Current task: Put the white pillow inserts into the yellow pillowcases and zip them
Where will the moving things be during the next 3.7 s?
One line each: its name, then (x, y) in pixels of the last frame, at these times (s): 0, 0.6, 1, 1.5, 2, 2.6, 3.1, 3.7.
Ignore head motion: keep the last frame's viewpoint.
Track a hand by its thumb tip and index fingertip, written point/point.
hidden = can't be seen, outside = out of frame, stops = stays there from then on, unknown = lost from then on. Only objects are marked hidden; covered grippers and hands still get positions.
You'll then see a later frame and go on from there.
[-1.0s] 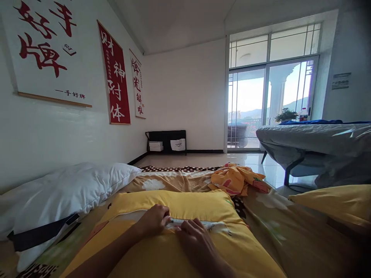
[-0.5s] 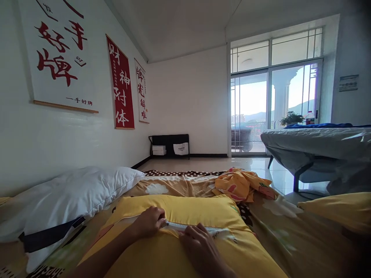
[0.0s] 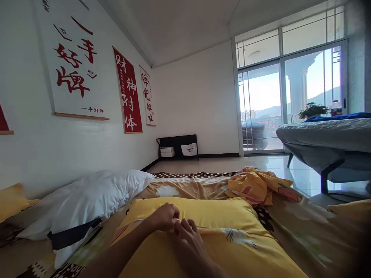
left hand: (176, 221)/(177, 225) (170, 225)/(169, 229) (157, 222)/(154, 226) (136, 217)/(134, 222) (129, 219)/(128, 224) (122, 223)/(122, 228) (122, 225)/(124, 227) (122, 224)/(125, 224)
right hand: (171, 238)/(165, 232) (175, 249)/(164, 241) (176, 248)/(165, 239) (149, 236)/(144, 231) (137, 231)/(134, 229) (133, 242)/(130, 244) (132, 241)/(128, 235) (129, 244)/(123, 233)

